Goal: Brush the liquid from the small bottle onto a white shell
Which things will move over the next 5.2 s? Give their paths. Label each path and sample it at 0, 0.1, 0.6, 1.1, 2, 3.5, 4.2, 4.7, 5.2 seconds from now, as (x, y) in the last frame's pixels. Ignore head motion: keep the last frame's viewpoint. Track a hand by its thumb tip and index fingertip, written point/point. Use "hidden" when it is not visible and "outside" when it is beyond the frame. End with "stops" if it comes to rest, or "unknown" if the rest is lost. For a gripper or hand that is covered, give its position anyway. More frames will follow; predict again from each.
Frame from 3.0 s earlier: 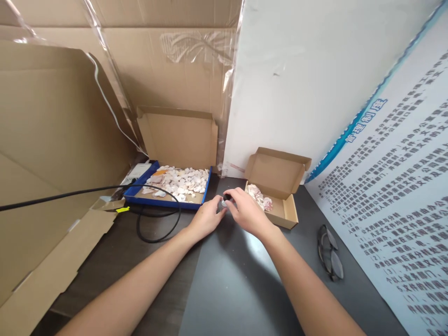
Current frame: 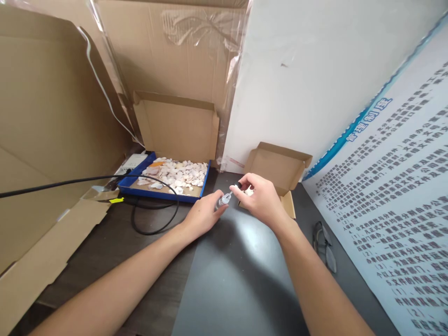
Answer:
black cap with brush: (238, 186) (237, 186) (242, 183) (242, 185) (242, 185) (263, 190) (262, 216) (250, 180) (249, 185)
left hand: (228, 205)/(223, 206) (228, 205)/(223, 206) (227, 206)/(223, 205) (227, 203)/(219, 204) (227, 204)/(220, 205) (225, 218)/(225, 223) (235, 232)/(234, 230) (221, 205)/(221, 198) (230, 203)/(228, 203)
right hand: (233, 187)/(242, 191) (232, 189)/(241, 191) (236, 185)/(245, 191) (237, 185)/(247, 191) (237, 185)/(247, 191) (262, 191)/(260, 195) (264, 213)/(258, 216) (250, 180)/(249, 180) (247, 187)/(246, 184)

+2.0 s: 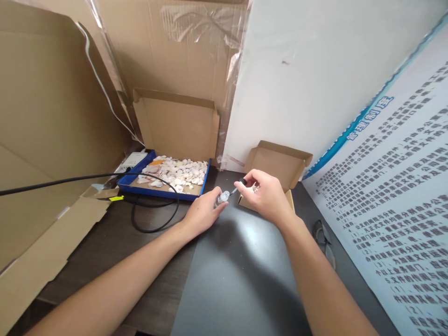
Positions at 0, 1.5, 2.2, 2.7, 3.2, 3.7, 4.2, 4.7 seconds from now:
black cap with brush: (242, 183) (263, 188) (262, 214) (250, 179) (249, 184) (248, 186) (246, 189) (242, 192)
left hand: (227, 203)/(220, 203) (225, 217)/(225, 221) (235, 231)/(234, 228) (221, 204)/(221, 197) (230, 201)/(228, 201) (232, 206)/(227, 206) stops
right hand: (237, 184)/(247, 189) (262, 189)/(260, 193) (264, 212)/(258, 214) (250, 178)/(249, 179) (247, 186)/(246, 183) (246, 188)/(246, 185) (244, 191)/(244, 188) (240, 195)/(241, 192)

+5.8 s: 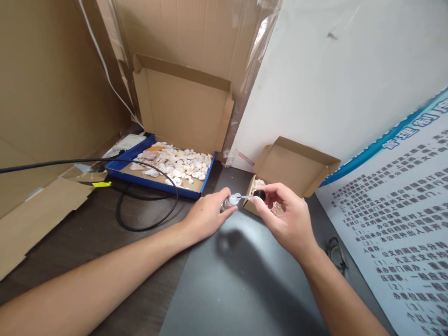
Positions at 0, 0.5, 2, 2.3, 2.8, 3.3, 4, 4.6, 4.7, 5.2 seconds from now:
black cap with brush: (258, 195) (260, 196) (262, 197) (267, 196) (268, 195) (256, 202) (262, 198) (278, 190) (282, 189) (282, 189)
right hand: (256, 198)/(258, 197) (258, 198)/(260, 199) (257, 196)/(268, 207) (260, 194)/(274, 207) (263, 194)/(273, 204) (250, 203)/(260, 205) (257, 201)/(266, 203) (280, 186)/(282, 197) (283, 185)/(284, 196) (284, 186)/(284, 194)

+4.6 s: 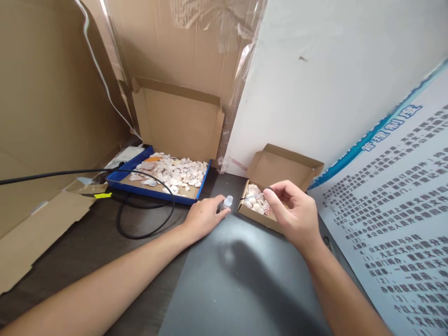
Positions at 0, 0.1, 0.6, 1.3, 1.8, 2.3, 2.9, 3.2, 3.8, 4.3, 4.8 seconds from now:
black cap with brush: (265, 193) (267, 192) (268, 193) (268, 191) (265, 227) (262, 235) (256, 235) (258, 234) stops
left hand: (228, 210)/(225, 207) (228, 210)/(224, 208) (227, 211)/(223, 205) (211, 206)/(213, 210) (235, 244)/(231, 236) (239, 243)/(231, 241) (238, 248)/(230, 238) (239, 248)/(230, 236) (237, 257)/(227, 246) (240, 253)/(229, 249) (237, 252)/(228, 251)
right hand: (265, 190)/(268, 199) (268, 189)/(270, 199) (269, 189)/(270, 197) (270, 187)/(273, 197) (270, 222)/(265, 231) (262, 231)/(261, 237) (255, 234)/(255, 238) (258, 233)/(257, 238) (257, 235)/(259, 239) (258, 238)/(259, 237) (258, 239)/(260, 240)

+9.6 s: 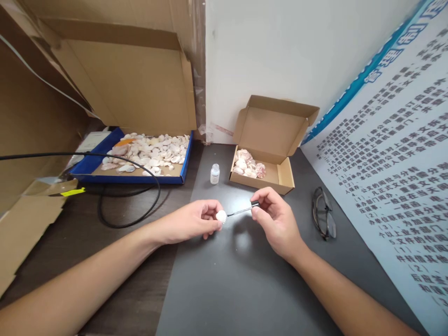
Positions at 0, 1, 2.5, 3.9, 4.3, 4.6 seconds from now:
left hand: (228, 226)/(221, 223) (232, 225)/(220, 222) (230, 221)/(222, 219) (227, 214)/(222, 217) stops

